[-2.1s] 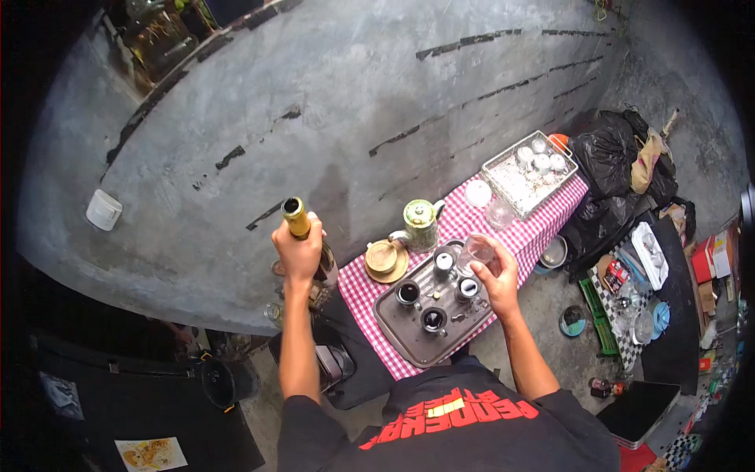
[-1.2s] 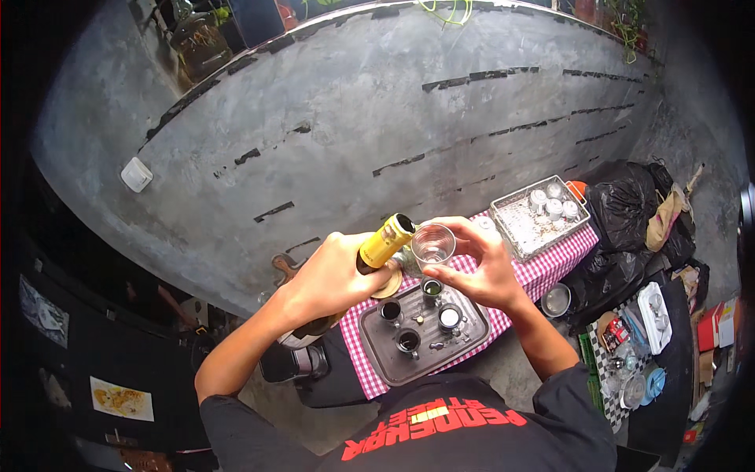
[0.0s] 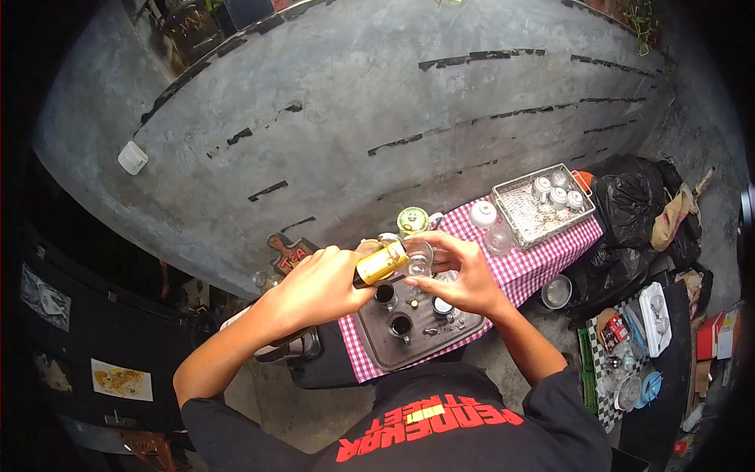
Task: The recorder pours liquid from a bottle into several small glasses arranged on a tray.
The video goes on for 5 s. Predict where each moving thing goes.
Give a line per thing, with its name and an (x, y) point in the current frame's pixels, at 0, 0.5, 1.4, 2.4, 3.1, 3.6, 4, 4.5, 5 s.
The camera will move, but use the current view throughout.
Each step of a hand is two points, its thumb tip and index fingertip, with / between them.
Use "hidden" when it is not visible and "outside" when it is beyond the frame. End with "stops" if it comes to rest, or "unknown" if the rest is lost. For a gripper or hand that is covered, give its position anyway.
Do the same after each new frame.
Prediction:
small clear glass: (416, 258) (417, 267) (416, 272) (411, 271) (408, 271) (410, 272) (411, 271) (409, 272) (425, 274)
left hand: (366, 291)/(359, 277) (363, 299)/(357, 286) (364, 301)/(356, 293) (365, 297)/(354, 290) (364, 296)/(353, 289) (366, 297)/(356, 290) (366, 298)/(356, 290) (366, 302)/(356, 294) (301, 260)/(304, 273)
right hand: (411, 282)/(410, 239) (411, 290)/(411, 247) (411, 294)/(410, 251) (404, 294)/(407, 252) (403, 294)/(404, 253) (404, 295)/(405, 254) (406, 295)/(405, 252) (403, 295)/(403, 256) (421, 290)/(422, 256)

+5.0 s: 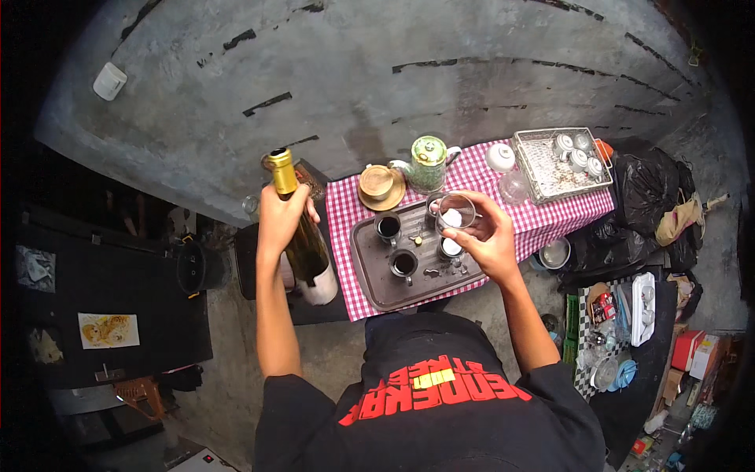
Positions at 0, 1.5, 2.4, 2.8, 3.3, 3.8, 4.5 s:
wine bottle with gold foil neck: (303, 242) (326, 193) stops
small clear glass: (454, 215) (483, 249) (440, 261) (432, 262) (423, 261) (412, 256) (412, 259)
left hand: (304, 184)/(306, 200) (326, 178)/(316, 176) (394, 277)/(385, 264) (405, 275)/(395, 253) stops
right hand: (447, 233)/(453, 194) (469, 253)/(483, 232) (429, 271)/(434, 247) (424, 272)/(430, 251) (416, 271)/(421, 250) (405, 263)/(419, 247) (404, 264)/(416, 251)

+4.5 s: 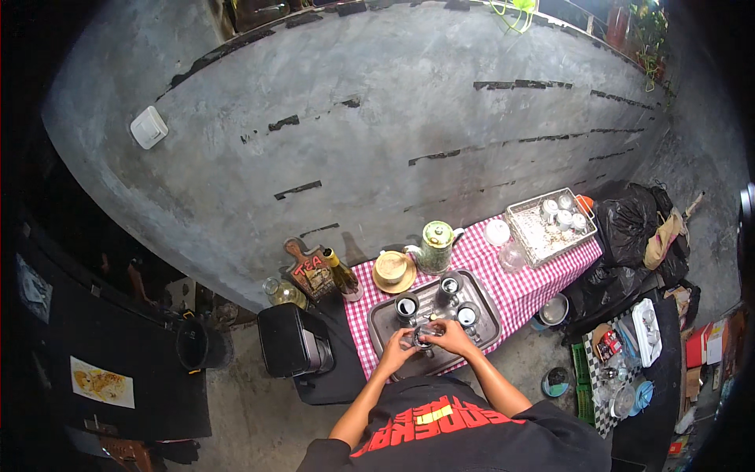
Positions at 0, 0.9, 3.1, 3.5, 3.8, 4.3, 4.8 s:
wine bottle with gold foil neck: (343, 276) (343, 276) (345, 278) (345, 277) (339, 270) (321, 261) (332, 307)
small clear glass: (428, 334) (439, 333) (453, 331) (453, 331) (457, 326) (462, 311) (453, 301)
left hand: (419, 350)/(413, 329) (372, 321)/(367, 313) (339, 247)/(337, 257) (336, 248)/(339, 258) (326, 238)/(330, 248) (313, 208)/(311, 225) (344, 251)/(335, 274)
right hand: (422, 339)/(430, 326) (431, 342)/(435, 322) (443, 340)/(454, 319) (444, 339)/(455, 319) (447, 334)/(459, 313) (449, 324)/(462, 296) (442, 321)/(455, 280)

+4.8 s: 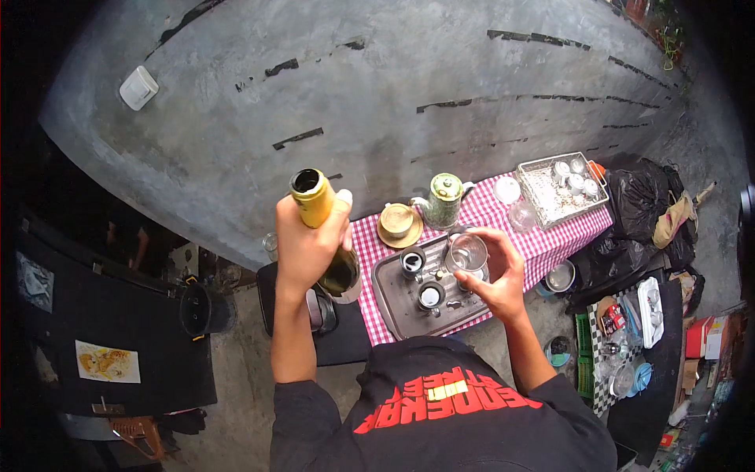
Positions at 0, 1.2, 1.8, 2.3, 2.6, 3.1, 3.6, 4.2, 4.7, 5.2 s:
wine bottle with gold foil neck: (333, 257) (372, 309) (355, 322) (339, 326) (333, 323) (331, 323) (329, 322) (326, 320) (324, 318) (322, 315)
small clear glass: (466, 255) (445, 264) (439, 277) (433, 288) stops
left hand: (346, 193)/(336, 219) (424, 269)/(417, 269) (416, 297)/(409, 296) (405, 305)/(398, 303) (402, 303)/(392, 302) (401, 303)/(390, 300) (401, 306)/(388, 301) (399, 304)/(389, 302) stops
right hand: (453, 276)/(468, 232) (437, 285)/(446, 242) (433, 296)/(439, 260) (426, 304)/(432, 270) (423, 303)/(430, 270) (423, 304)/(428, 272) stops

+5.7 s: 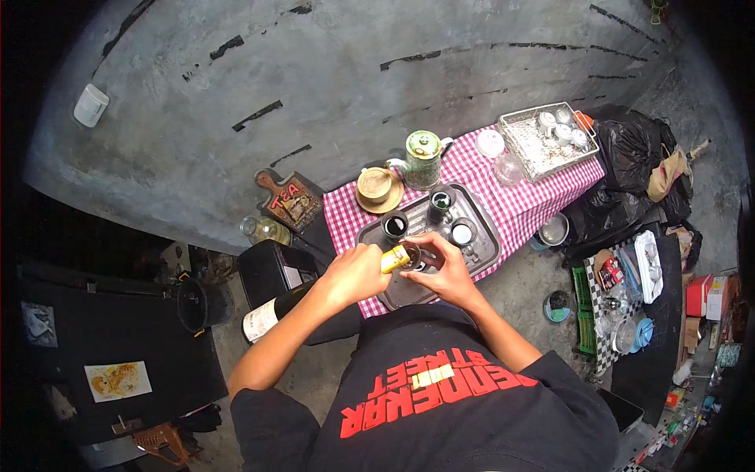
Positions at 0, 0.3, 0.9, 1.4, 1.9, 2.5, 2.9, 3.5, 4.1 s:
wine bottle with gold foil neck: (311, 296) (333, 294) (289, 246) (278, 231) (285, 218) (304, 238) (313, 249) (327, 263) (335, 268)
small clear glass: (409, 257) (414, 245) (436, 198) (441, 196) (443, 192) (451, 216) (454, 250) (441, 259) (432, 259)
left hand: (381, 273)/(372, 270) (384, 259)/(376, 265) (291, 170)/(282, 202) (251, 144)/(253, 178) (257, 142)/(257, 170) (280, 196)/(283, 213) (292, 216)/(299, 230) (311, 238)/(315, 250) (322, 245)/(327, 257)
right hand: (403, 275)/(407, 241) (405, 264)/(409, 227) (429, 217)/(432, 172) (436, 216)/(439, 168) (446, 213)/(444, 162) (458, 229)/(449, 194) (443, 257)/(451, 237) (432, 271)/(437, 250) (429, 269)/(426, 247)

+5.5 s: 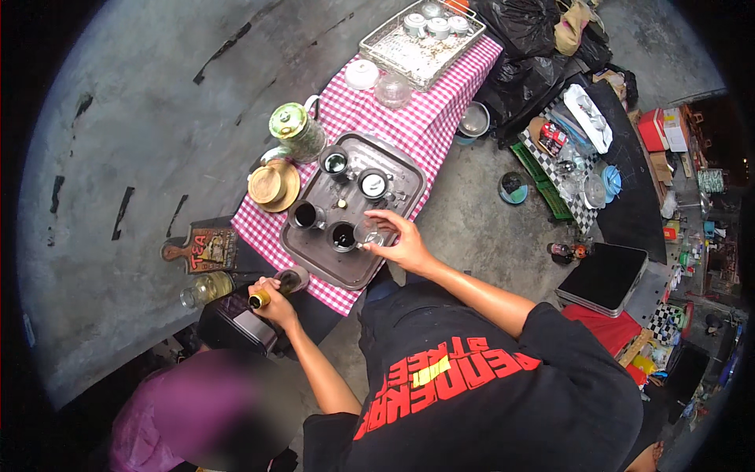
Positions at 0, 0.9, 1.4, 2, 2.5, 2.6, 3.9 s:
wine bottle with gold foil neck: (281, 287) (276, 288) (277, 289) (257, 289) (248, 294) (255, 287) (288, 257)
small clear glass: (374, 232) (375, 244) (384, 236) (370, 224) (386, 203) stops
left hand: (263, 278)/(266, 288) (264, 280)/(265, 289) (266, 281)/(268, 283) (231, 283)/(238, 288) (221, 289)/(227, 295) (229, 283)/(234, 288) (302, 230)/(296, 229)
right hand: (366, 249)/(366, 213) (367, 255)/(376, 223) (375, 249)/(385, 216) (367, 243)/(374, 200) (381, 222)/(391, 175) (383, 222)/(392, 175) (386, 230)/(388, 164)

